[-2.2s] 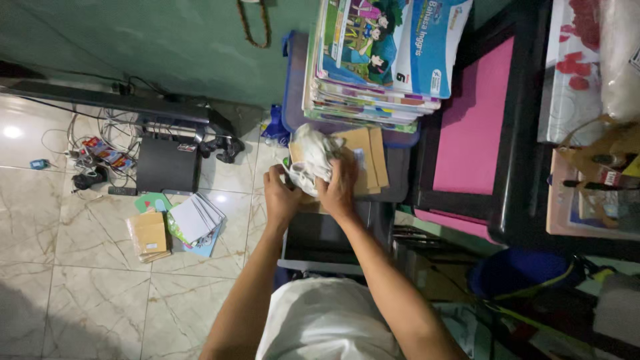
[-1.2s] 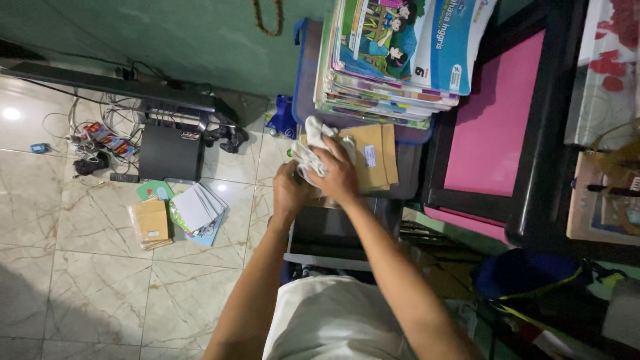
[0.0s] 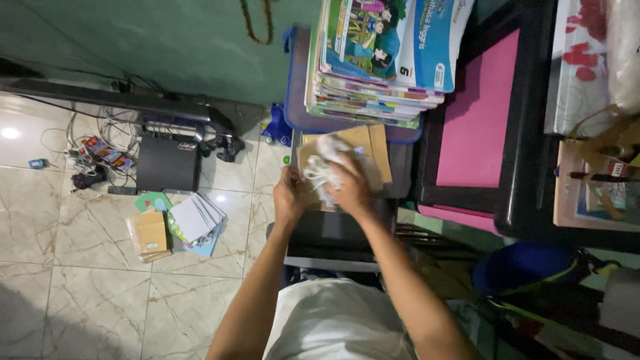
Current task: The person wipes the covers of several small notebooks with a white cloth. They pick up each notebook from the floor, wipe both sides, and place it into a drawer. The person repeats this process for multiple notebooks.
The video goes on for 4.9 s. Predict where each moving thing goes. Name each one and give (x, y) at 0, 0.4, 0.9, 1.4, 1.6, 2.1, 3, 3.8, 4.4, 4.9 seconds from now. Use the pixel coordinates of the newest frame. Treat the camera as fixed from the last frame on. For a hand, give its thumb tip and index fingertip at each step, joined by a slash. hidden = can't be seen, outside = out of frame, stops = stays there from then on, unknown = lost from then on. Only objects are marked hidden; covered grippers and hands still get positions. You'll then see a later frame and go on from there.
white cloth: (328, 168) (385, 150) (393, 165) (393, 165) (393, 165) (393, 165) (322, 149) (353, 161) (350, 169) (380, 171)
small brown notebook: (340, 167) (303, 182) (317, 262) (331, 215) (321, 203) (332, 205) stops
small brown notebook: (381, 152) (381, 152) (381, 152) (381, 152) (381, 152) (381, 152) (359, 157) (338, 166) (345, 157) (356, 161)
left hand: (299, 179)/(298, 173) (264, 192)/(262, 185) (289, 230)/(291, 225) (286, 227)/(284, 221) (280, 229)/(278, 222) (303, 207)/(297, 190) (315, 184)/(315, 167) (314, 200)/(315, 159) (316, 197)/(312, 152) (332, 166)/(323, 130)
right hand: (325, 181)/(327, 161) (380, 159)/(392, 142) (354, 258)/(345, 253) (350, 221)/(350, 210) (337, 195)/(340, 184) (363, 213)/(372, 204) (322, 170)/(330, 150) (348, 171)/(358, 149) (351, 184)/(358, 166) (379, 186)/(395, 169)

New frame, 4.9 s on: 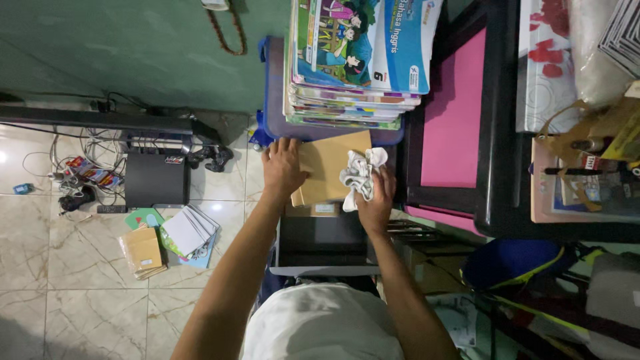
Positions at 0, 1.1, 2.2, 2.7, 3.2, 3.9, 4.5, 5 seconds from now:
white cloth: (361, 174) (327, 158) (328, 152) (355, 171) (377, 164) (380, 165) (380, 165) (370, 169)
small brown notebook: (334, 167) (324, 172) (318, 172) (323, 177) (290, 201) (331, 236) (310, 212) (316, 213)
left hand: (310, 174)/(297, 139) (292, 197)/(298, 188) (290, 204)/(287, 191) (302, 213)/(305, 195) (250, 207)/(241, 182) (279, 246)/(285, 227) (273, 232)/(272, 218) (298, 220)/(300, 181)
right hand: (359, 190)/(373, 173) (315, 171)/(332, 151) (318, 161)/(329, 143) (354, 188)/(359, 171) (373, 182)/(388, 164) (361, 260)/(356, 248) (323, 203)/(324, 190) (356, 187)/(383, 161)

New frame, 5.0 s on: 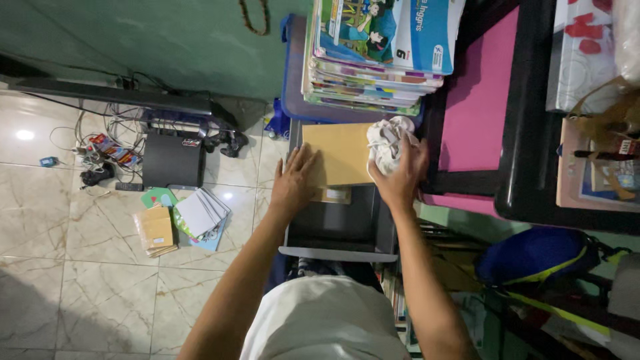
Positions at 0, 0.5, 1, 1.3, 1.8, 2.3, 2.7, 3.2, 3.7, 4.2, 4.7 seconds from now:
white cloth: (389, 143) (364, 136) (369, 137) (309, 128) (330, 118) (373, 163) (389, 168) (395, 154) (312, 151) (306, 135) (386, 134)
small brown notebook: (343, 154) (340, 153) (338, 149) (347, 147) (347, 144) (344, 150) (357, 152) (339, 144) (340, 145) (346, 147) (336, 145)
left hand: (311, 193)/(316, 153) (314, 185)/(311, 142) (299, 167)/(299, 138) (310, 177)/(299, 147) (316, 178)/(300, 137) (323, 159)/(301, 119) (326, 138)/(329, 133) (321, 189)/(316, 142) (309, 176)/(291, 136) (311, 177)/(289, 130) (304, 170)/(317, 151)
right hand: (374, 161)/(404, 134) (363, 144)/(370, 123) (358, 149)/(369, 129) (310, 149)/(313, 126) (319, 136)/(332, 115) (369, 178)/(381, 156) (392, 177)/(405, 163) (393, 161)/(412, 146) (311, 174)/(318, 158) (304, 159)/(309, 138) (381, 142)/(395, 121)

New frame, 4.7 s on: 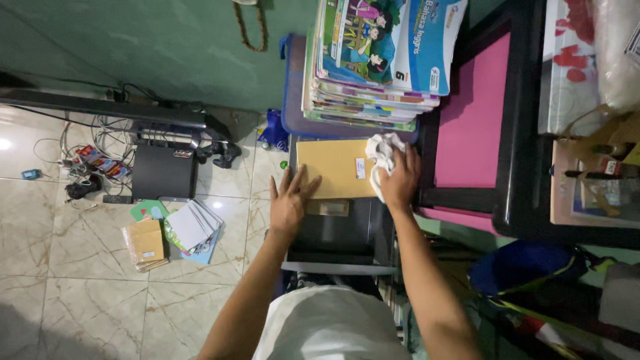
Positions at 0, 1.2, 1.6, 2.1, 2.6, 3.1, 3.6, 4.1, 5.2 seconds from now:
small brown notebook: (336, 169) (329, 202) (326, 204) (328, 189) stops
stack of brown notebooks: (145, 244) (145, 244) (145, 244) (145, 244) (145, 244) (145, 244) (161, 231) (143, 246) (156, 277)
left hand: (306, 194)/(318, 176) (278, 251)/(281, 233) (252, 265)/(247, 248) (171, 313)/(156, 301) (101, 333)/(89, 331) (131, 278)/(121, 278) (149, 241)/(145, 247) (131, 257)/(132, 250) (143, 293)/(154, 275)
right hand: (380, 166)/(394, 147) (346, 202)/(344, 195) (342, 201)/(344, 191) (230, 272)/(225, 257) (155, 298)/(159, 285) (168, 262)/(176, 259) (170, 241)/(182, 238) (151, 256)/(155, 250) (177, 306)/(190, 282)

